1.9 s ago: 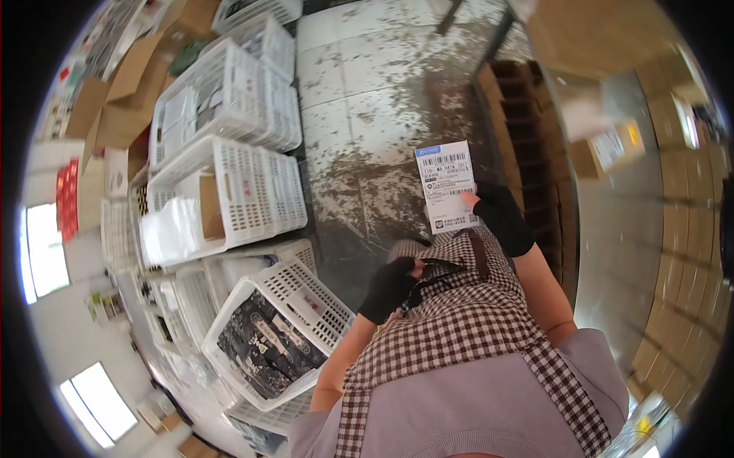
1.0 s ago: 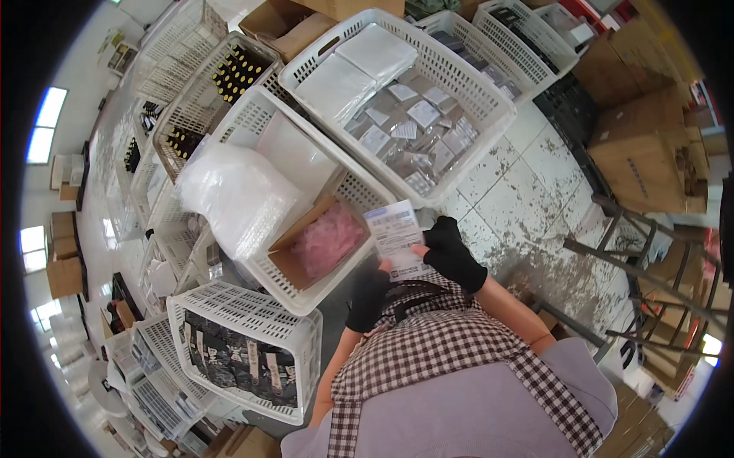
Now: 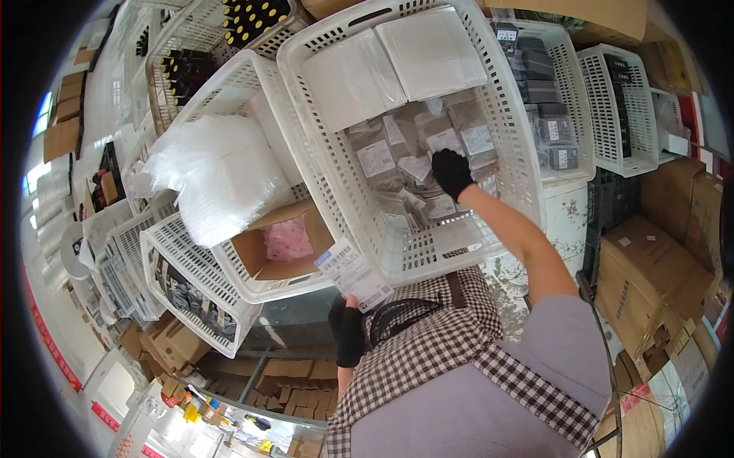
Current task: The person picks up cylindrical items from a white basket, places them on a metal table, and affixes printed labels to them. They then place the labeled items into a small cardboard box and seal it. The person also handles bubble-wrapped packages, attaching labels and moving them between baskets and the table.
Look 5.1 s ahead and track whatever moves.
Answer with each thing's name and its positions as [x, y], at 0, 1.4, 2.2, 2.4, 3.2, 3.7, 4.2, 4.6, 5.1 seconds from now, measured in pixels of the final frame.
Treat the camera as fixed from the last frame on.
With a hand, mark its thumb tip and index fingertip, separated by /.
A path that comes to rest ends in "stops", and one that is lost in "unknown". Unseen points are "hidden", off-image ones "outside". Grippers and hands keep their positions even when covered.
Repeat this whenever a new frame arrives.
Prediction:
printed shipping label: [353, 275] [364, 89] [358, 76] stops
bunch of clear sachets with white labels: [447, 149] [463, 168] [472, 197] [463, 200] [380, 229] [409, 233] [396, 235] [408, 296] [402, 366]
white bubble mailer: [275, 137] [275, 137] [275, 137] [275, 137] [275, 137] [297, 123] [282, 129] [211, 138] [218, 278]
left hand: [350, 298]/[359, 291] [362, 112]/[361, 117] [389, 192]/[390, 192] [390, 192]/[392, 191] [372, 210]/[376, 201] [281, 109]/[280, 97] [272, 119]/[269, 106] [202, 169]/[184, 159] [227, 309]/[210, 304]
right hand: [436, 165]/[438, 164] [468, 171]/[469, 164] [476, 201]/[476, 192] [467, 209]/[467, 196] [418, 240]/[414, 225] [436, 240]/[450, 211] [426, 232]/[421, 214] [425, 288]/[416, 269] [433, 339]/[419, 271]

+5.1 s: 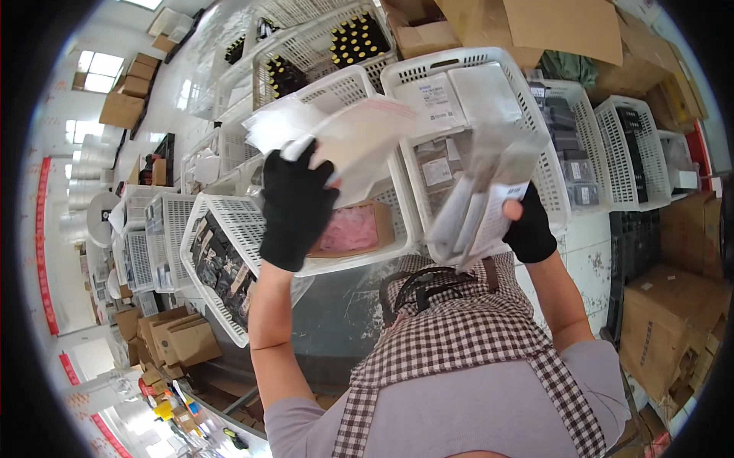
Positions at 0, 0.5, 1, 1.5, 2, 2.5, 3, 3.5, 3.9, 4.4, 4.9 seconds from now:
bunch of clear sachets with white labels: [486, 200] [444, 119] [429, 149] [444, 205] [454, 258] [424, 296] hidden hidden hidden hidden hidden
white bubble mailer: [350, 143] [406, 226] [411, 239] [378, 221] [396, 249] [430, 289] [450, 297] [405, 234] [403, 221] [405, 230] [410, 219]
pink adhesive liner strip: hidden hidden hidden hidden hidden hidden hidden [395, 200] [398, 176] [384, 193] [475, 125]
left hand: [333, 184]/[325, 168] [408, 251]/[395, 222] [394, 253]/[382, 237] [388, 259]/[386, 239] [421, 291]/[400, 244] [425, 317]/[391, 265] [428, 338]/[408, 309] [374, 232]/[355, 218] [361, 205]/[360, 212] [375, 214]/[377, 207] [363, 197]/[366, 199]
right hand: [503, 202]/[488, 166] [436, 151]/[442, 123] [446, 191]/[457, 156] [468, 226]/[469, 200] [473, 261]/[453, 244] [554, 242]/[541, 149] [492, 311]/[458, 254] [444, 215]/[445, 210] [444, 187]/[452, 180] [376, 209]/[370, 200] [496, 109]/[498, 113]

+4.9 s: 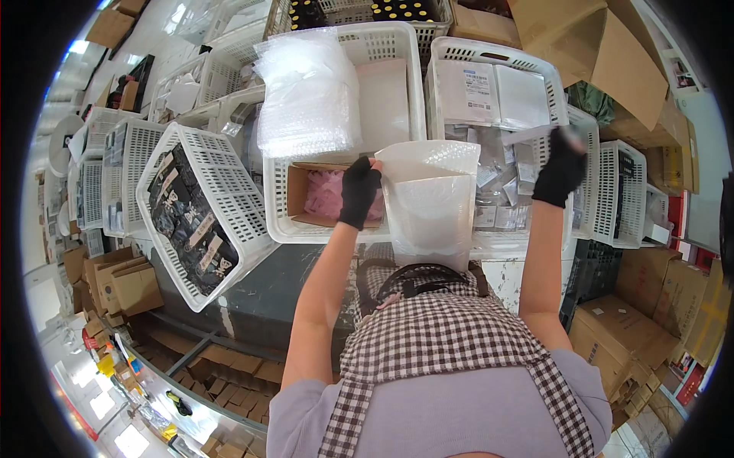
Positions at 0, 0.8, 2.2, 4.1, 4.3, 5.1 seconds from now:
white bubble mailer: [429, 204] [433, 199] [437, 249] [438, 211] [428, 227] [433, 226]
left hand: [379, 165]/[380, 169] [389, 161]/[383, 160] [404, 278]/[373, 280] [413, 186]/[426, 189] [404, 171]/[414, 190] [407, 216]/[403, 211]
right hand: [559, 130]/[555, 132] [356, 251]/[355, 234] [478, 251]/[479, 242] [472, 203]/[473, 190] [469, 243]/[462, 230] [467, 226]/[465, 220]

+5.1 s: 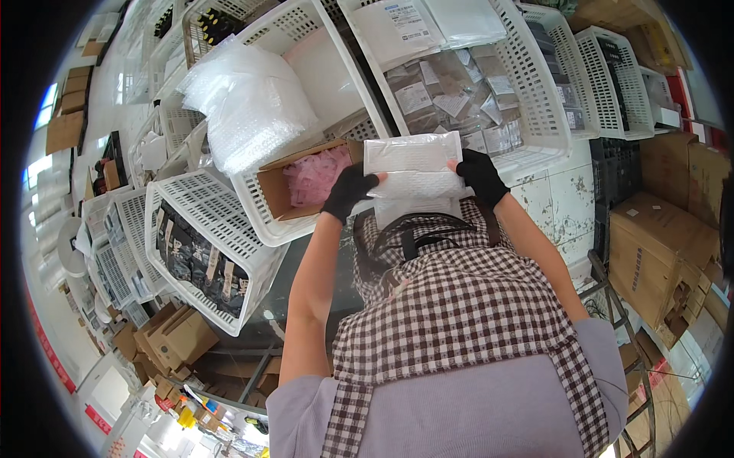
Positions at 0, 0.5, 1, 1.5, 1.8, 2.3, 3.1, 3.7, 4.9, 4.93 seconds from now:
printed shipping label: [406, 22] [406, 22] [406, 22] [406, 22] [399, 23] [406, 44] [407, 135] [416, 170] [407, 192] [405, 192]
white bubble mailer: [414, 175] [414, 178] [410, 173] [406, 180] [407, 184] [396, 176] stops
left hand: [382, 176]/[380, 171] [387, 192]/[375, 188] [385, 180]/[379, 184] [362, 171]/[363, 180] [360, 173]/[357, 183] [356, 163]/[350, 161] [412, 191]/[416, 188] [419, 212]/[424, 208] [358, 288]/[362, 287] [360, 287]/[364, 286]
right hand: [450, 163]/[447, 157] [449, 166]/[457, 161] [445, 149]/[452, 154] [455, 106]/[458, 109] [419, 43]/[426, 48] [433, 71]/[434, 77] [440, 145]/[443, 149] [445, 166]/[446, 169] [452, 185]/[448, 181] [448, 190]/[444, 187]

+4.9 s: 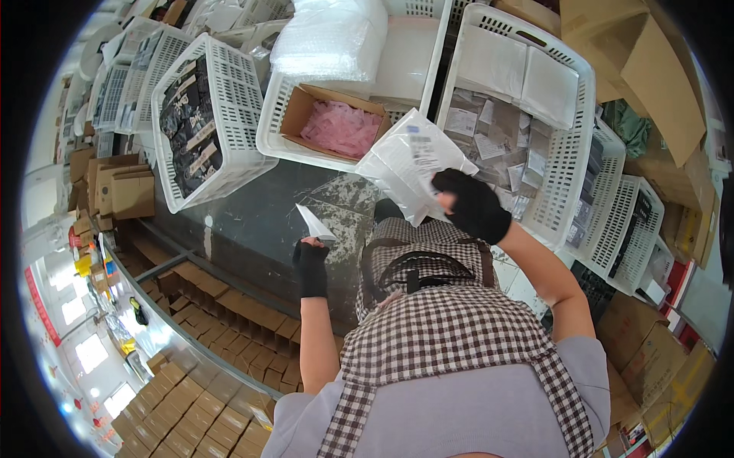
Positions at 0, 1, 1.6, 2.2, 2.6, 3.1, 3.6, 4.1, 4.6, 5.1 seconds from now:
printed shipping label: [420, 164] [392, 177] [400, 176] [340, 212] [206, 271] [155, 255] [141, 271] [123, 276] [117, 259] [117, 285]
white bubble mailer: [413, 166] [412, 161] [416, 169] [367, 198] [221, 260] [163, 248] [144, 266] [125, 271] [117, 255] [116, 282]
white label backing paper: [314, 224] [385, 203] [392, 209] [358, 222] [233, 263] [191, 288] [158, 288] [144, 277] [135, 269] [149, 332]
left hand: [309, 239]/[313, 241] [375, 193]/[385, 191] [381, 176]/[387, 175] [349, 210]/[356, 208] [233, 266]/[231, 259] [191, 295]/[193, 294] [158, 291]/[162, 288] [140, 275]/[144, 272] [132, 266]/[136, 269] [149, 330]/[148, 336]
right hand: [444, 203]/[442, 197] [407, 219]/[384, 180] [460, 221]/[454, 205] [411, 192]/[410, 181] [253, 236]/[265, 223] [171, 228]/[184, 222] [144, 246]/[156, 244] [131, 252]/[140, 250] [119, 241]/[124, 239] [117, 269]/[121, 268]

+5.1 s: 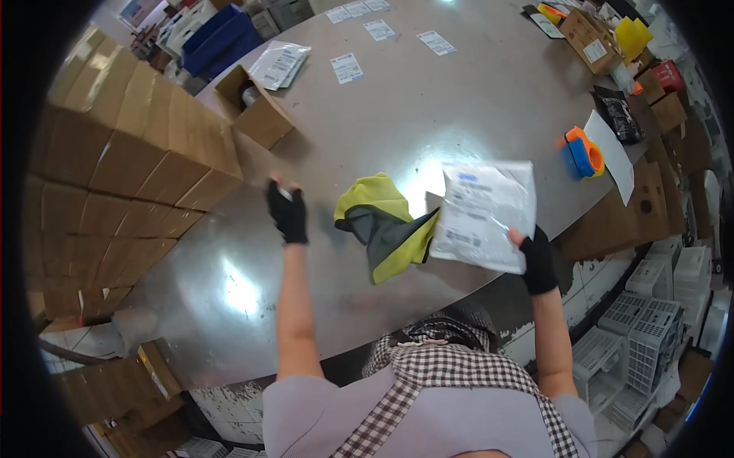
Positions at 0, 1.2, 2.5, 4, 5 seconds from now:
printed shipping label: [471, 212] [270, 56] [374, 16] hidden hidden
white bubble mailer: [485, 214] [281, 60] [375, 17] hidden hidden
white label backing paper: [284, 192] hidden [483, 176] hidden hidden
left hand: [293, 186]/[277, 174] [224, 141]/[222, 137] [491, 176]/[496, 177] [675, 233]/[672, 240] [682, 169]/[678, 170]
right hand: [513, 234]/[508, 221] [338, 88]/[334, 87] [478, 193]/[476, 189] [669, 301]/[666, 300] [693, 229]/[691, 230]

